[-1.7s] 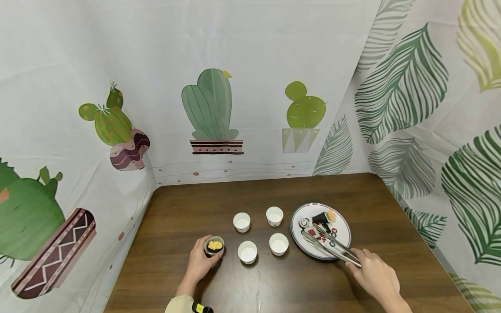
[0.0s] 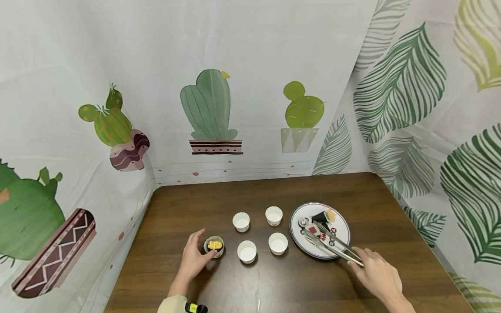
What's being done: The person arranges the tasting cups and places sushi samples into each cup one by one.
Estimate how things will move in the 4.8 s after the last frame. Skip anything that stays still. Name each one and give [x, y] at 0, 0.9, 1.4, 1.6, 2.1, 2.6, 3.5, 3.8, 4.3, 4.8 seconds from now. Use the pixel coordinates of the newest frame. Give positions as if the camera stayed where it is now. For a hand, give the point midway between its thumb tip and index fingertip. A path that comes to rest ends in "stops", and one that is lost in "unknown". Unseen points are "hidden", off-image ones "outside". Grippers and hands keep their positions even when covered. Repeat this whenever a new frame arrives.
metal tongs: [332, 243] [335, 240] [333, 239] [331, 238] [328, 236] [319, 235] [294, 237] [286, 240] [276, 246] [271, 249]
square sushi with red center: [312, 230] [312, 230] [311, 225] [309, 224] [305, 221] [296, 222] [271, 227] [263, 232] [252, 238] [248, 244]
left hand: [211, 241] [227, 237] [242, 243] [245, 245] [247, 249] stops
right hand: [354, 257] [356, 254] [355, 252] [354, 251] [349, 248] [340, 246] [314, 247] [306, 250] [296, 255] [291, 258]

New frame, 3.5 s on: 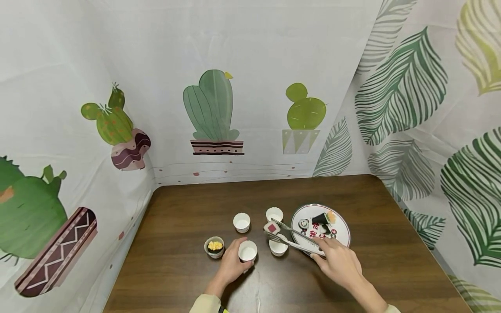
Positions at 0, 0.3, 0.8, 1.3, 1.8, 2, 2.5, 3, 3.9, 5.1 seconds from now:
metal tongs: [295, 238] [287, 241] [277, 247] [272, 250] [270, 251] [270, 252] [271, 252] [280, 245] [308, 233] [322, 233]
square sushi with red center: [272, 228] [264, 233] [253, 239] [249, 245] [247, 247] [247, 247] [246, 252] stops
right hand: [315, 248] [308, 251] [297, 256] [293, 259] [291, 261] [291, 261] [292, 259] [300, 254] [327, 244] [342, 245]

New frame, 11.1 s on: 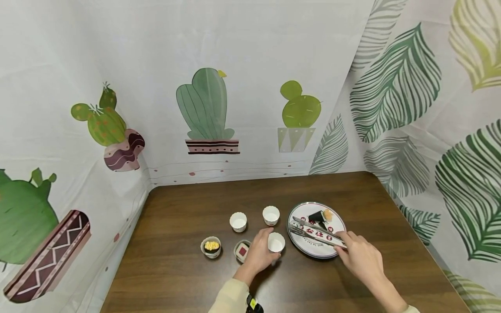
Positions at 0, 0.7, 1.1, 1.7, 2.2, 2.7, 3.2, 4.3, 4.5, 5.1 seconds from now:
metal tongs: [317, 234] [308, 238] [303, 241] [300, 243] [301, 243] [303, 241] [313, 239] [337, 234] [339, 234] [343, 234]
small round sushi with green center: [295, 224] [284, 230] [280, 235] [277, 239] [274, 245] stops
right hand: [338, 244] [328, 246] [324, 249] [321, 251] [321, 251] [324, 249] [331, 248] [357, 247] [359, 248] [365, 249]

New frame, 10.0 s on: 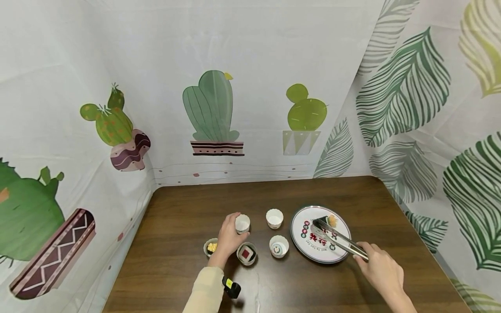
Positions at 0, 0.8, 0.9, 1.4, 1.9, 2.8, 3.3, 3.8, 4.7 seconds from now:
metal tongs: [341, 239] [329, 233] [328, 233] [322, 227] [314, 225] [291, 220] [278, 220] [270, 220] [263, 221]
small dark seaweed sushi roll: [319, 223] [307, 220] [305, 220] [299, 216] [292, 214] [268, 213] [257, 213] [249, 215] [243, 216]
right hand: [359, 252] [348, 245] [346, 244] [340, 237] [332, 233] [308, 227] [295, 227] [286, 226] [279, 225]

